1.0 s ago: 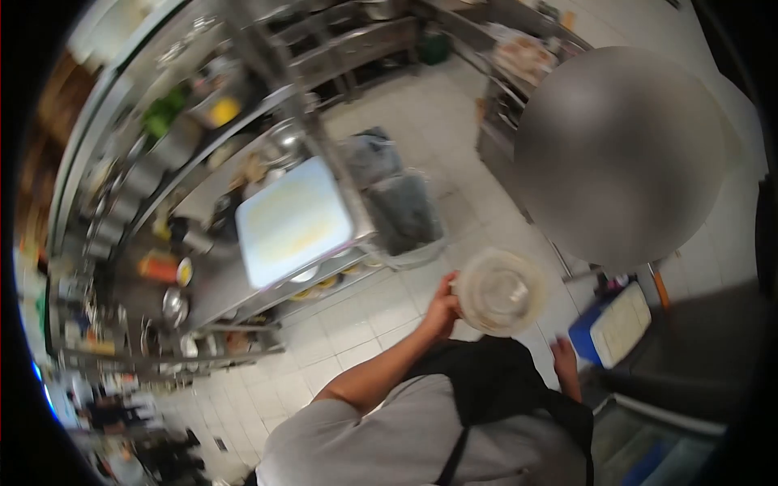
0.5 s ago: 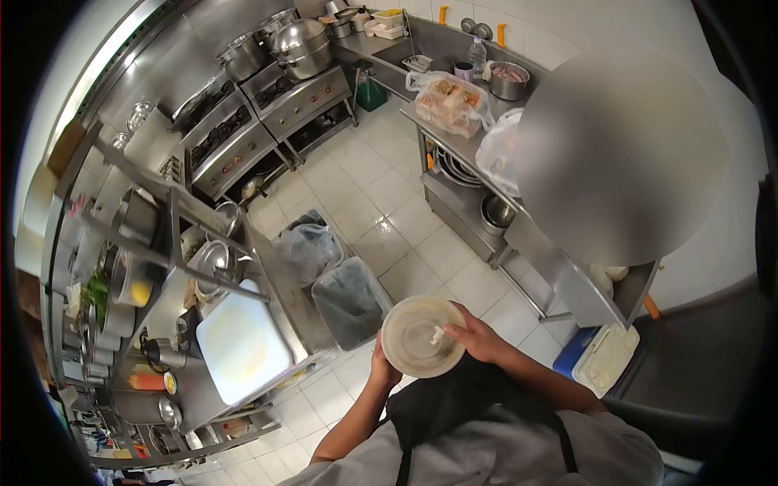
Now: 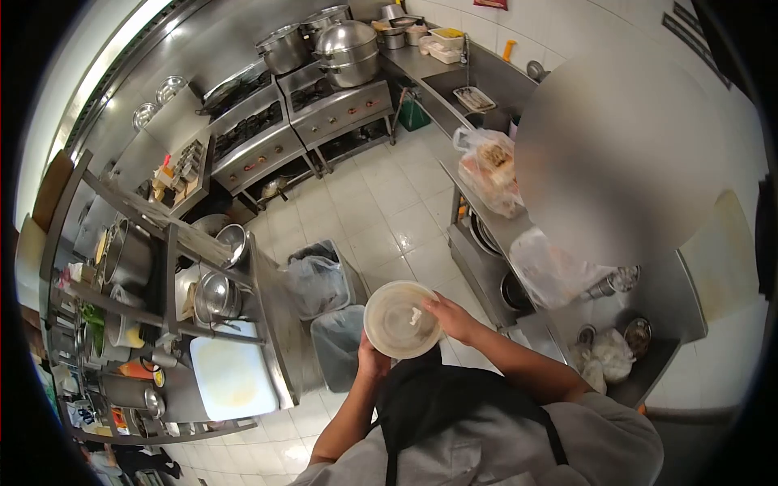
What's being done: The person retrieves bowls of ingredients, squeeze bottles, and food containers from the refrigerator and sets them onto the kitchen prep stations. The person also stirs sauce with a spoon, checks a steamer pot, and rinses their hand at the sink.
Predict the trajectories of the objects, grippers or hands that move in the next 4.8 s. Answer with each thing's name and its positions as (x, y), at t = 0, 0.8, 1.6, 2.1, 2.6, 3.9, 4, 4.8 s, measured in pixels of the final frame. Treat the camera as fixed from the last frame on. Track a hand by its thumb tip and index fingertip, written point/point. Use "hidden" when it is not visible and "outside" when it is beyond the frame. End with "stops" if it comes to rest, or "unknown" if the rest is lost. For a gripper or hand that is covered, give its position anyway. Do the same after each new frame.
clear lidded plastic tub with dark contents: (402, 320) (344, 163) (263, 117) (236, 136) (186, 187) (145, 305) (147, 309) (145, 319)
lidded plastic tub of orange sauce: hidden hidden (262, 172) (197, 193) (170, 236) (145, 345) stops
left hand: (372, 329)/(381, 315) (330, 178)/(326, 175) (264, 180)/(256, 189) (202, 193)/(197, 204) (175, 231)/(175, 244) (151, 329)/(157, 332) (146, 316)/(152, 319) (127, 321)/(126, 333)
right hand: (426, 300)/(415, 295) (348, 133)/(343, 135) (265, 103)/(261, 110) (236, 124)/(234, 130) (182, 176)/(181, 184) (134, 299)/(137, 307) (135, 304)/(139, 311) (139, 311)/(136, 315)

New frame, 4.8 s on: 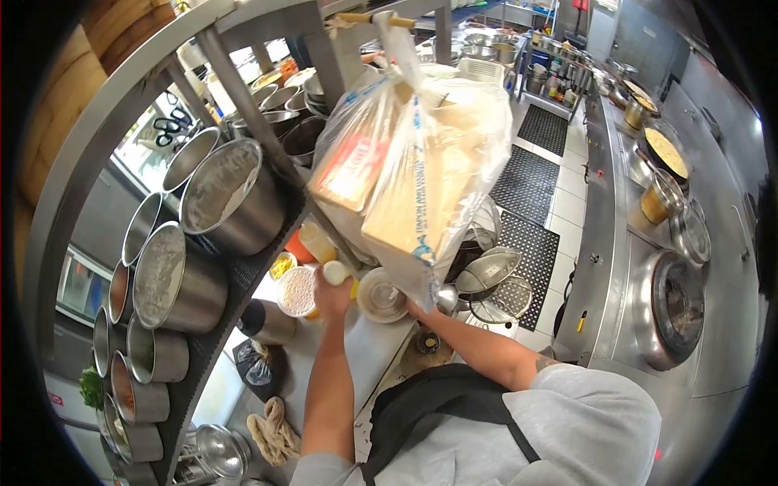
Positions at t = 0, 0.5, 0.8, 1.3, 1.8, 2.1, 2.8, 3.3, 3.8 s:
lidded plastic tub of orange sauce: (300, 293) (300, 293) (300, 293) (300, 290) (314, 280) (314, 280) (314, 280) (314, 280) hidden
yellow squeeze bottle: (338, 278) (344, 308) (345, 304) (345, 304) (345, 304) (345, 304) (345, 304) (345, 304) hidden
left hand: (350, 278)/(324, 267) (352, 327)/(316, 314) (340, 418)/(335, 412) (343, 456)/(339, 454) outside outside outside outside outside
right hand: (398, 295)/(400, 279) (400, 289)/(402, 287) (404, 343)/(406, 339) (303, 330)/(298, 315) (297, 354)/(295, 341) (330, 436)/(330, 432) (365, 481)/(364, 477) (399, 459)/(399, 458) (399, 470)/(401, 469)

